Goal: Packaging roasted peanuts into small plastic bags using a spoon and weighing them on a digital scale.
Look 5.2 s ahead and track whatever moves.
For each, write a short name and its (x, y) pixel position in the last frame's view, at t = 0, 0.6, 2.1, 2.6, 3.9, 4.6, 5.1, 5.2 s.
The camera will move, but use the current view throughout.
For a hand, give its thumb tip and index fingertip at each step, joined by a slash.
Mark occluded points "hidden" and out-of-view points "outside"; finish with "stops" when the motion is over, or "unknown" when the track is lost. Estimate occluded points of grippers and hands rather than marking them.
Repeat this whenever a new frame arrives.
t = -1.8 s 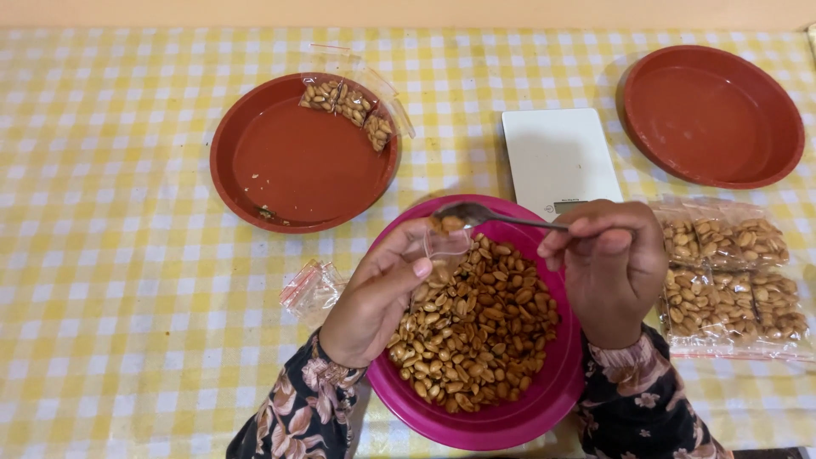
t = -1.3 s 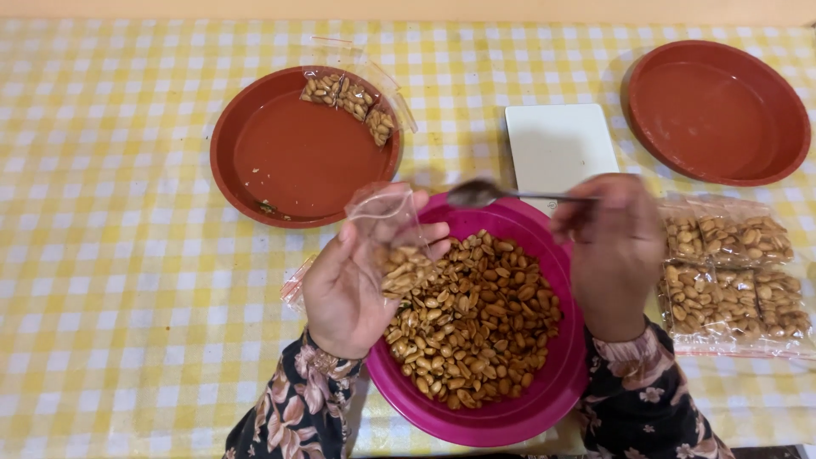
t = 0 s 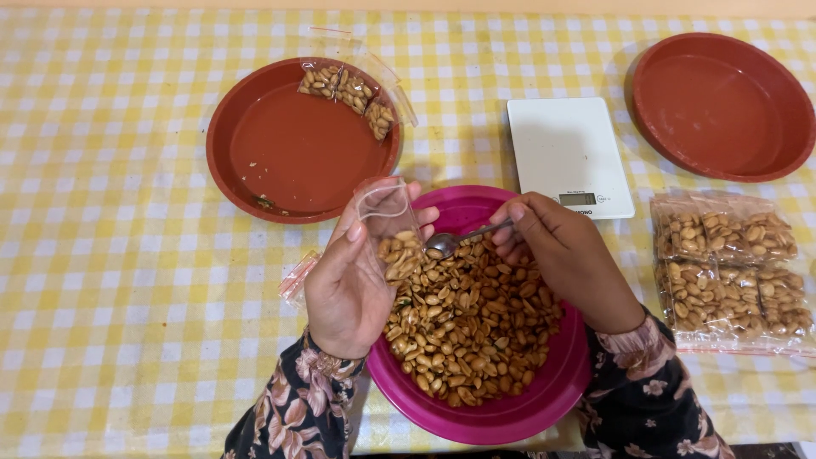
metal spoon: (474, 233) (472, 231) (474, 238) (465, 242) (460, 263) (530, 186) (498, 210) (498, 210)
small clear zip bag of peanuts: (394, 233) (394, 234) (385, 230) (386, 230) (387, 231) (430, 251) (439, 259) (439, 259)
left hand: (363, 226)/(396, 183) (361, 224)/(395, 184) (344, 218)/(384, 182) (343, 217)/(384, 183) (346, 215)/(385, 182) (419, 240)/(448, 212) (425, 247)/(453, 226) (425, 248)/(453, 222)
right hand: (514, 205)/(491, 226) (515, 206)/(492, 226) (523, 198)/(502, 224) (510, 214)/(487, 232) (501, 226)/(481, 251) (647, 175)/(601, 193) (621, 207)/(584, 216) (623, 211)/(584, 218)

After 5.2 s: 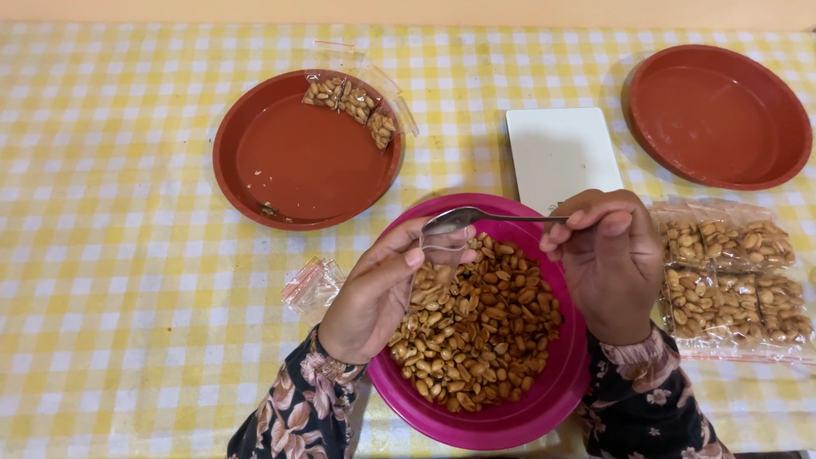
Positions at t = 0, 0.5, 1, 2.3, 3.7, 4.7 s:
metal spoon: (495, 217) (475, 229) (467, 239) (475, 245) (478, 257) (500, 217)
small clear zip bag of peanuts: (437, 264) (387, 233) (383, 233) (384, 233) (393, 233) (439, 263)
left hand: (424, 253)/(452, 228) (344, 220)/(387, 184) (340, 223)/(380, 185) (341, 222)/(382, 186) (363, 228)/(394, 187) (427, 253)/(453, 227)
right hand: (616, 217)/(578, 224) (524, 211)/(500, 223) (504, 226)/(482, 229) (513, 212)/(491, 235) (517, 212)/(497, 240) (631, 221)/(585, 223)

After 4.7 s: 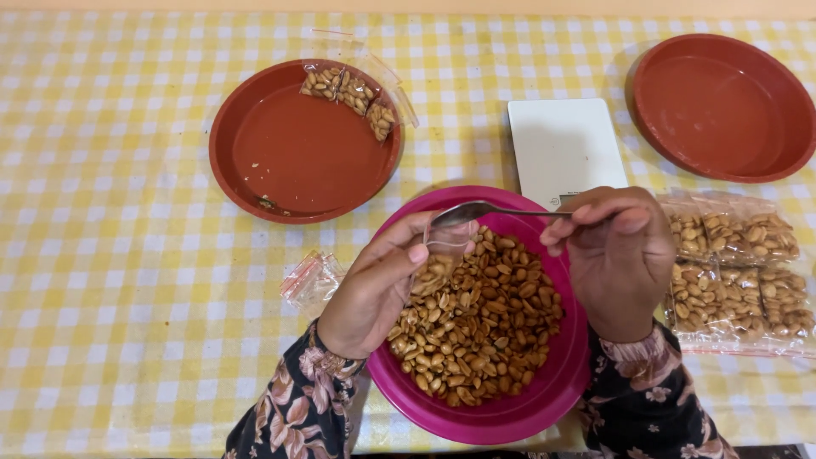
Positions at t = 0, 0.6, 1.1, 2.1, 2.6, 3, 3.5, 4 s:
metal spoon: (502, 210) (493, 221) (492, 230) (484, 236) (496, 224) (526, 193) (506, 215) (498, 227)
small clear zip bag of peanuts: (440, 258) (398, 232) (399, 232) (401, 234) (392, 228) (436, 256) (434, 256) (400, 261)
left hand: (427, 248)/(454, 221) (353, 214)/(406, 185) (366, 219)/(405, 186) (365, 215)/(408, 188) (347, 213)/(394, 182) (428, 239)/(457, 215) (417, 246)/(452, 219) (336, 248)/(406, 217)
right hand: (637, 215)/(589, 217) (530, 201)/(507, 218) (520, 207)/(502, 224) (519, 205)/(502, 227) (553, 182)/(526, 210) (637, 186)/(593, 201) (643, 230)/(592, 229) (558, 204)/(529, 217)

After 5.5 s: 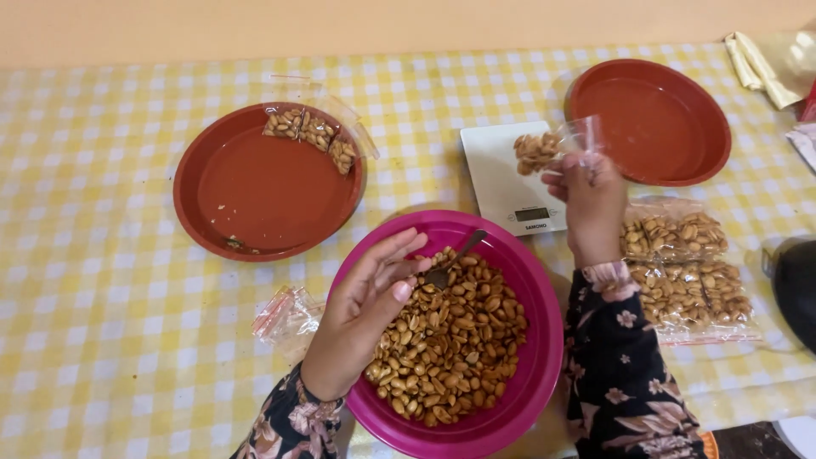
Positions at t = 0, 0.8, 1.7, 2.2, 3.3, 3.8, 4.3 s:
small clear zip bag of peanuts: (553, 148) (535, 164) (535, 164) (535, 164) (514, 228) (422, 267) (418, 267)
left hand: (408, 285)/(416, 234) (406, 282)/(421, 244) (393, 278)/(411, 252) (386, 278)/(407, 255) (426, 307)/(426, 247) (429, 292)/(423, 265) (408, 277)/(418, 265)
right hand: (570, 156)/(561, 161) (603, 160)/(608, 154) (621, 167)/(612, 142) (600, 165)/(593, 145) (562, 198)/(576, 186) (436, 282)/(433, 275) (439, 276)/(435, 273)

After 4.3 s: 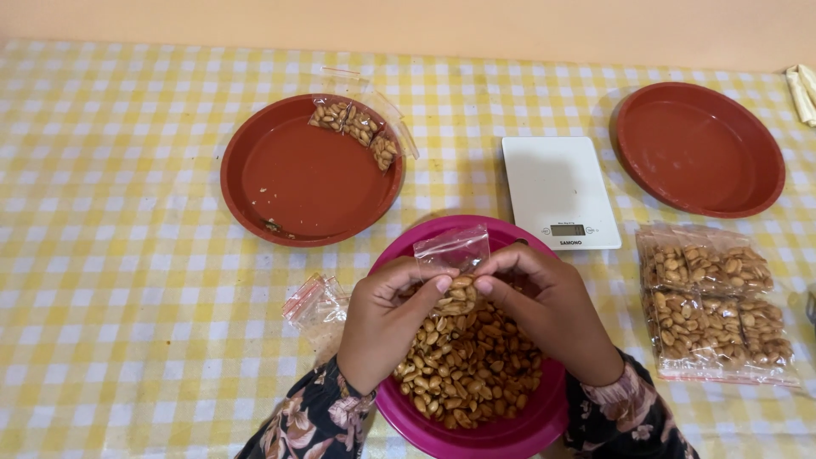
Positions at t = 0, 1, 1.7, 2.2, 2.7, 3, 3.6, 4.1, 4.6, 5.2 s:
small clear zip bag of peanuts: (455, 272) (463, 299) (463, 296) (464, 298) (470, 315) (467, 312) (471, 313) (473, 311) (474, 303) (467, 308)
left hand: (448, 281)/(458, 270) (461, 298)/(464, 285) (450, 291)/(461, 276) (455, 293)/(462, 279) (461, 300)/(470, 296) (465, 295)/(480, 284) (463, 298)/(478, 288) (469, 299)/(483, 288) (468, 295)/(481, 291) (457, 294)/(471, 288)
right hand: (477, 283)/(472, 280) (472, 296)/(465, 283) (484, 279)/(474, 278) (474, 298)/(467, 254) (485, 287)/(476, 282) (484, 290)/(486, 287) (480, 295)/(474, 288) (482, 287)/(478, 288) (492, 270)/(490, 275) (493, 278)/(482, 279)

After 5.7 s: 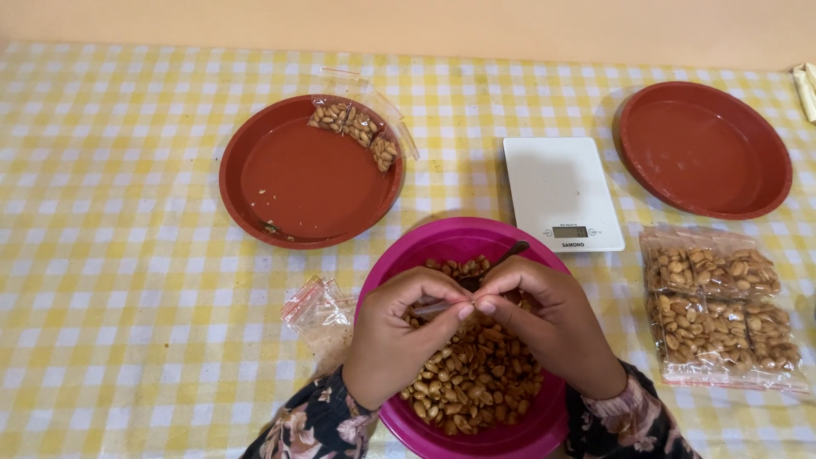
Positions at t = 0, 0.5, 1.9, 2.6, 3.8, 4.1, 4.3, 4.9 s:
small clear zip bag of peanuts: (449, 314) (474, 311) (483, 269) (467, 283) (445, 295) (453, 293) (459, 304) (466, 289)
left hand: (472, 306)/(469, 302) (464, 309)/(462, 309) (450, 294)/(444, 267) (462, 303)/(459, 266) (465, 310)/(454, 287) (458, 299)/(456, 283) (469, 309)/(452, 273) (470, 312)/(464, 275)
right hand: (479, 299)/(473, 300) (500, 284)/(490, 290) (484, 292)/(481, 285) (494, 281)/(499, 282) (479, 294)/(473, 289) (474, 303)/(465, 278) (475, 301)/(469, 294) (484, 290)/(476, 278)

